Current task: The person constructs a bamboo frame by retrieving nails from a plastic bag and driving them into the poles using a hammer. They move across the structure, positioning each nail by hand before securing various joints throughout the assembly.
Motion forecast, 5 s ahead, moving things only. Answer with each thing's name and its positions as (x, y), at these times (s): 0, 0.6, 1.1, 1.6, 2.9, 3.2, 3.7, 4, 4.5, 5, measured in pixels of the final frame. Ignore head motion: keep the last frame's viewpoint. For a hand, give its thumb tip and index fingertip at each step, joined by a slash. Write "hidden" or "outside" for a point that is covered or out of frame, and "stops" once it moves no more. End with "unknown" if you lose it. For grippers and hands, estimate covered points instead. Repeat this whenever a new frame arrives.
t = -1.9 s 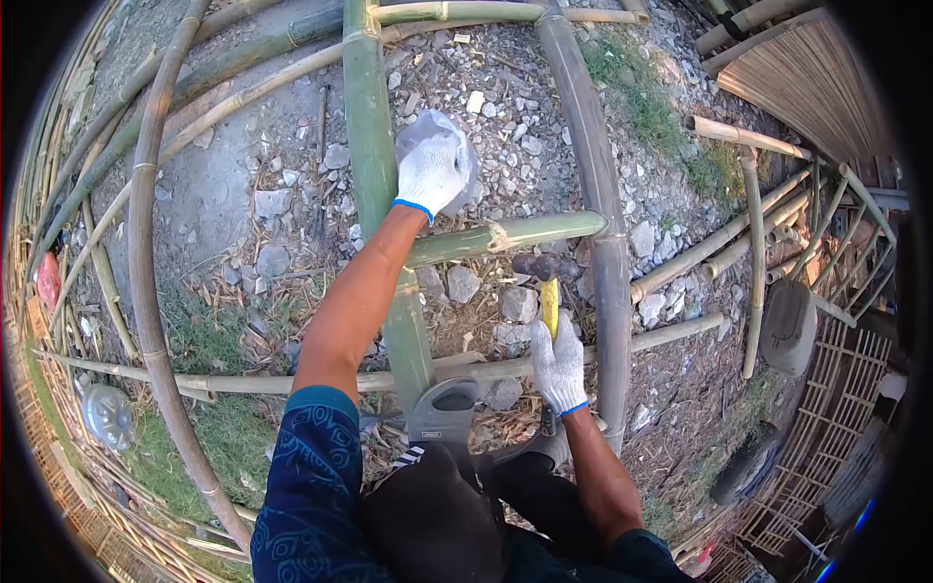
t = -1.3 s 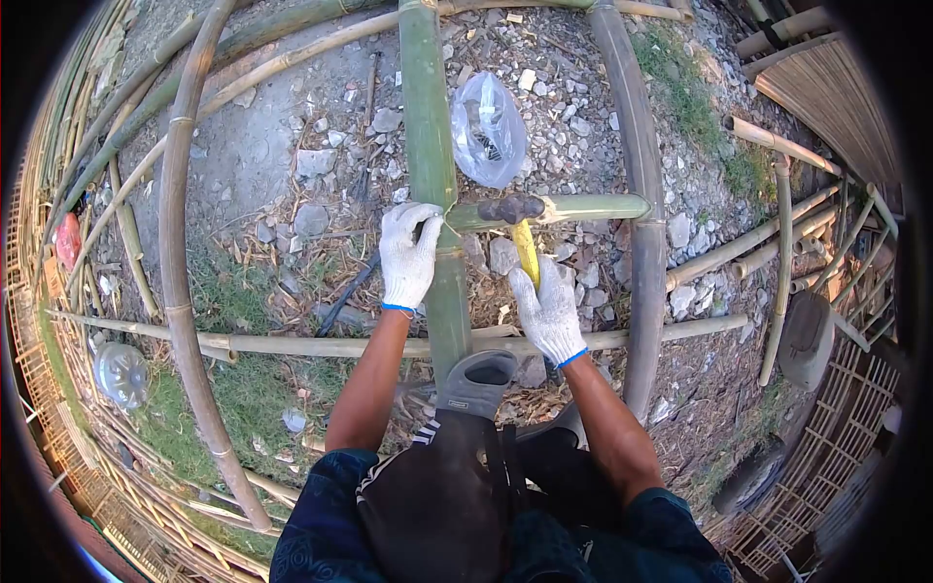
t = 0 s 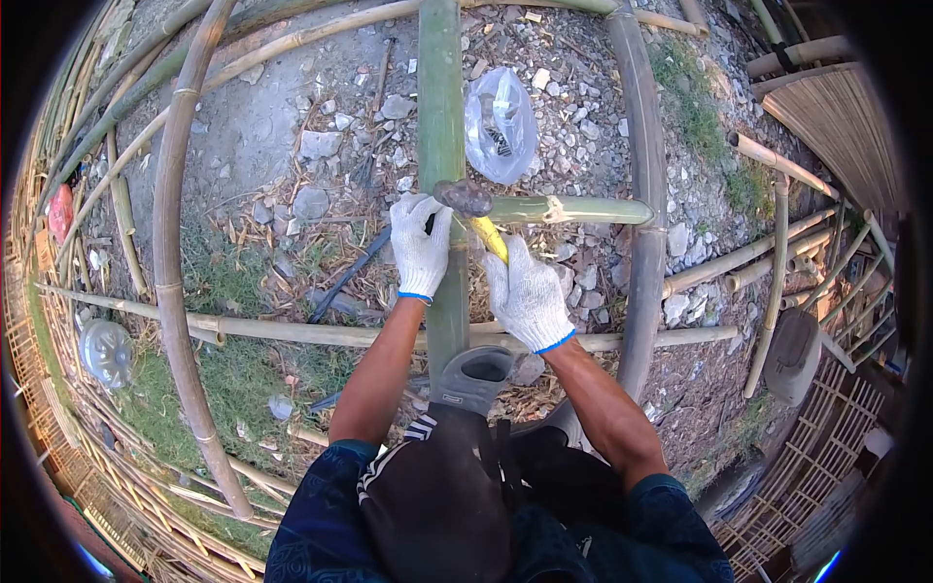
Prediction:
yellow-handled hammer: (485, 232) (482, 229) (477, 215) (508, 244) (572, 272) (562, 265) (560, 274) stops
left hand: (448, 213)/(439, 203) (448, 211)/(440, 198) (417, 211)/(408, 191) (415, 216)/(409, 196) (508, 127)/(504, 121) (517, 115)/(512, 113) (497, 128)/(491, 127) (501, 129)/(496, 129) (507, 138)/(497, 124) (512, 124)/(512, 115)
right hand: (486, 262)/(504, 259) (486, 257)/(505, 254) (485, 246)/(504, 244) (489, 256)/(506, 249) (560, 290)/(572, 281) (553, 286)/(567, 273) (551, 293)/(559, 287) (553, 294)/(562, 283) (545, 289)/(555, 289) (546, 292)/(556, 292)

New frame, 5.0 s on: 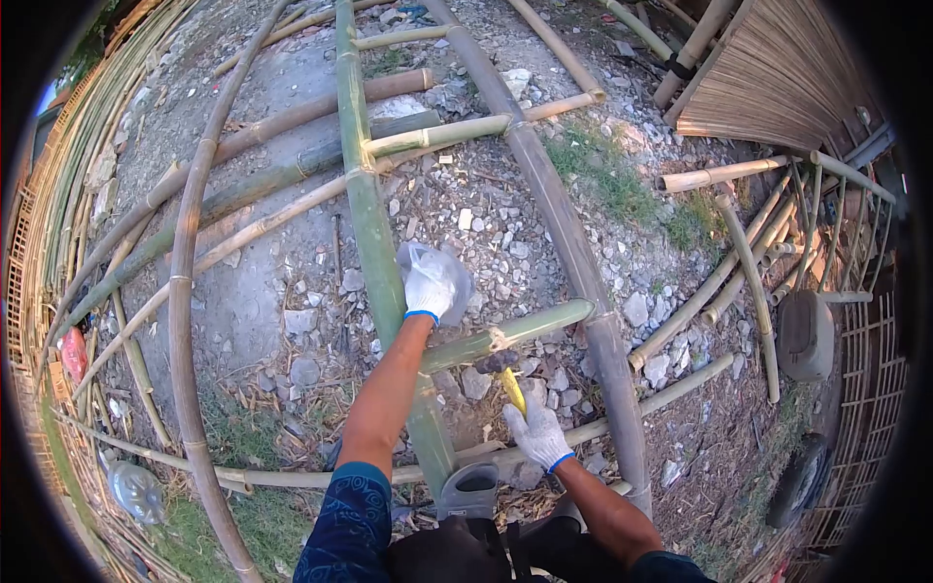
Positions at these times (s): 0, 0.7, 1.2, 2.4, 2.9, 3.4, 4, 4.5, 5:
yellow-handled hammer: (512, 389) (522, 357) (504, 375) (479, 373) (469, 377) (459, 379) (457, 382) (439, 365) (453, 363)
left hand: (446, 273)/(445, 264) (477, 301)/(475, 295) (442, 269)/(430, 257) (394, 375)/(392, 362) (406, 383)/(402, 374) (410, 378)/(407, 369) (415, 376)/(412, 370) (425, 402)/(422, 395) (415, 386)/(412, 380)
right hand: (507, 409)/(520, 405) (511, 380)/(520, 373) (497, 398)/(507, 396) (476, 400)/(486, 391) (466, 403)/(479, 381) (464, 405)/(473, 383) (465, 404)/(473, 381) (430, 393)/(438, 385) (446, 385)/(456, 380)

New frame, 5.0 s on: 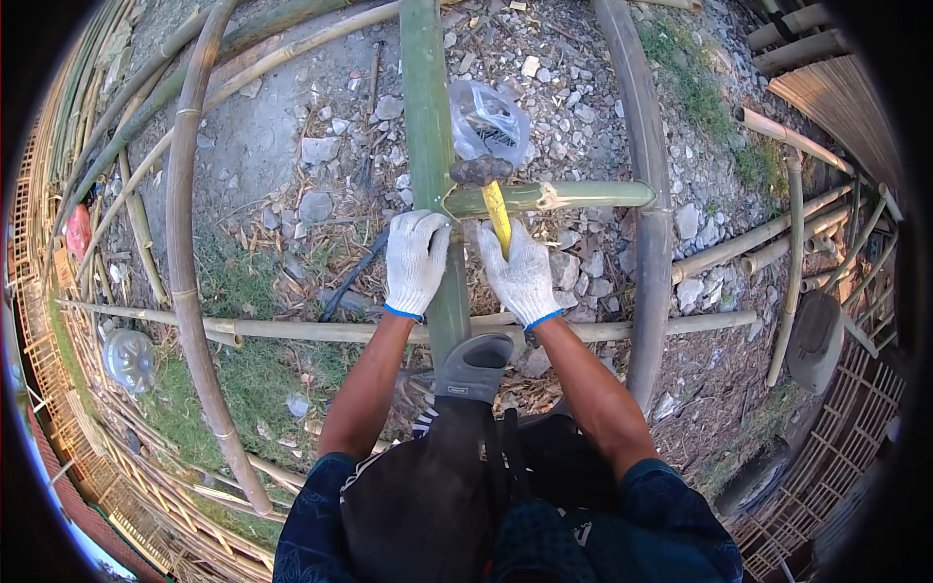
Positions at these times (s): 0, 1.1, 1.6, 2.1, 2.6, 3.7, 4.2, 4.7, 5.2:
yellow-handled hammer: (496, 210) (496, 252) (496, 247) (509, 274) (526, 260) (563, 276) (576, 287) (574, 286) (520, 244)
left hand: (444, 230)/(443, 222) (443, 228)/(439, 217) (443, 225)/(441, 213) (423, 235)/(412, 215) (418, 237)/(409, 220) (489, 113)/(485, 114) (497, 121)/(487, 121) (486, 114)/(479, 105) (440, 176)/(439, 168)
right hand: (483, 234)/(493, 232) (499, 273)/(511, 242) (499, 270)/(511, 254) (491, 279)/(504, 260) (497, 266)/(505, 237) (552, 295)/(561, 290) (564, 305)/(576, 290) (561, 307)/(573, 295) (512, 271)/(529, 271)

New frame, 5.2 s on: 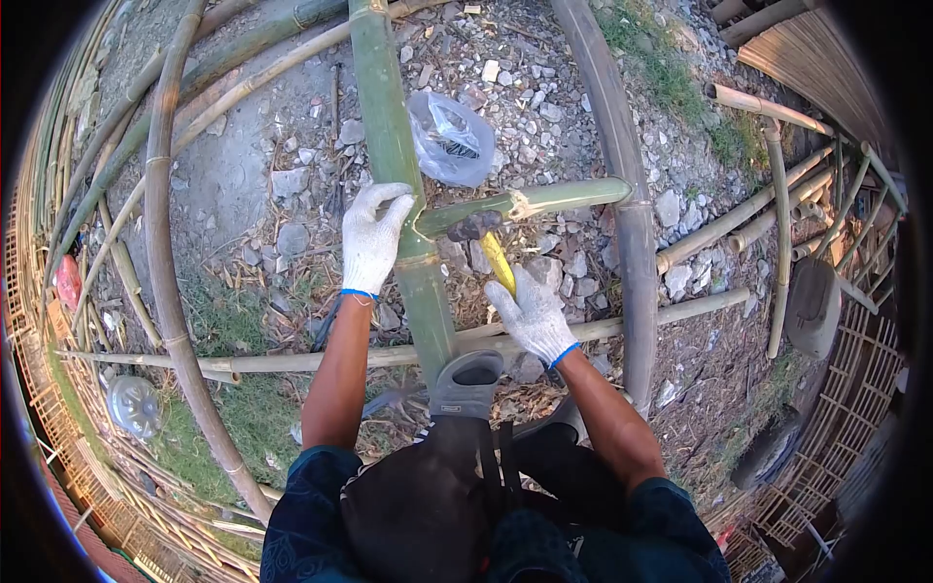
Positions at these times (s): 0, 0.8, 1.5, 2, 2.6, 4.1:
yellow-handled hammer: (496, 258) (457, 217) (459, 224) (474, 215) (457, 198) (499, 194)
left hand: (406, 201)/(405, 192) (414, 210)/(412, 204) (417, 210)/(413, 201) (416, 210)/(413, 207) (417, 209)/(411, 209) (390, 226)/(371, 204)
right hand: (489, 287)/(508, 284) (464, 249)/(482, 252) (467, 257)/(482, 254) (476, 244)/(487, 251) (466, 229)/(484, 232) (493, 230)/(507, 229)

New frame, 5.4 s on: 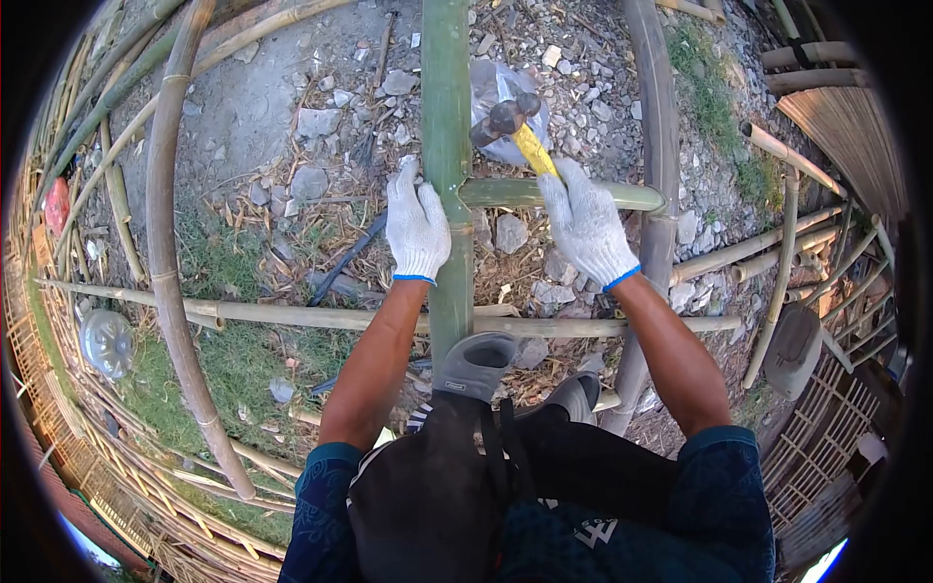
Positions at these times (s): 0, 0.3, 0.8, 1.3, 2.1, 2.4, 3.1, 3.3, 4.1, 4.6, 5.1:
yellow-handled hammer: (531, 149) (525, 175) (512, 212) (559, 272) (582, 293) (587, 286) (711, 227) (739, 187) outside hidden outside
clear plastic bag of nails: (506, 109) (506, 109) (506, 109) (506, 109) (506, 109) (510, 120) (520, 96) (573, 37) outside outside outside
left hand: (424, 186)/(412, 161) (425, 179)/(413, 156) (426, 185)/(414, 160) (502, 105)/(501, 108) (504, 105)/(495, 103) (513, 104)/(501, 97) (566, 51)/(549, 61) outside unknown
right hand: (547, 182)/(554, 170) (531, 207)/(540, 202) (509, 236)/(522, 234) (556, 296)/(563, 287) (576, 312)/(580, 309) (581, 306)/(586, 306) (713, 250)/(710, 241) (739, 209)/(733, 205) outside/(690, 14) unknown

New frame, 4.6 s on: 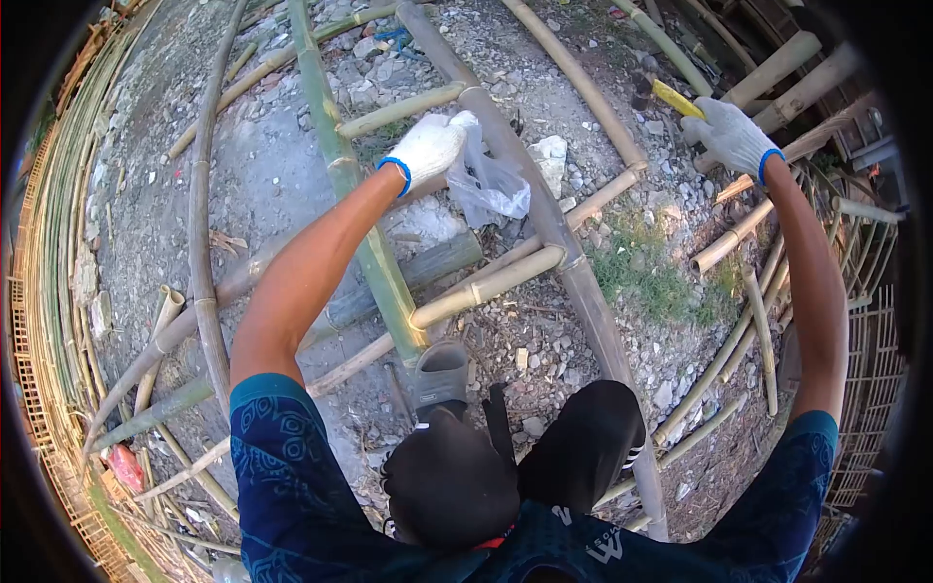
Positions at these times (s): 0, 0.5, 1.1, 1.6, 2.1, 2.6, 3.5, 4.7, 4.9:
yellow-handled hammer: (679, 102) (587, 200) (566, 223) (566, 223) (568, 224) (563, 236) (503, 244) (427, 340) (432, 343)
clear plastic bag of nails: (487, 181) (442, 213) stops
left hand: (473, 120)/(456, 141) (435, 155)/(419, 135) (449, 215)/(438, 209) (446, 222)/(435, 226) (439, 220)/(436, 217) (396, 280)/(396, 272) (391, 308)/(386, 301) (404, 334)/(397, 326) (405, 334)/(399, 327)
right hand: (686, 121)/(701, 127) (585, 214)/(594, 226) (557, 235)/(569, 234) (556, 238)/(567, 240) (558, 233)/(570, 236) (547, 249)/(560, 248) (497, 267)/(506, 253) (443, 363)/(430, 330) (443, 363)/(431, 330)

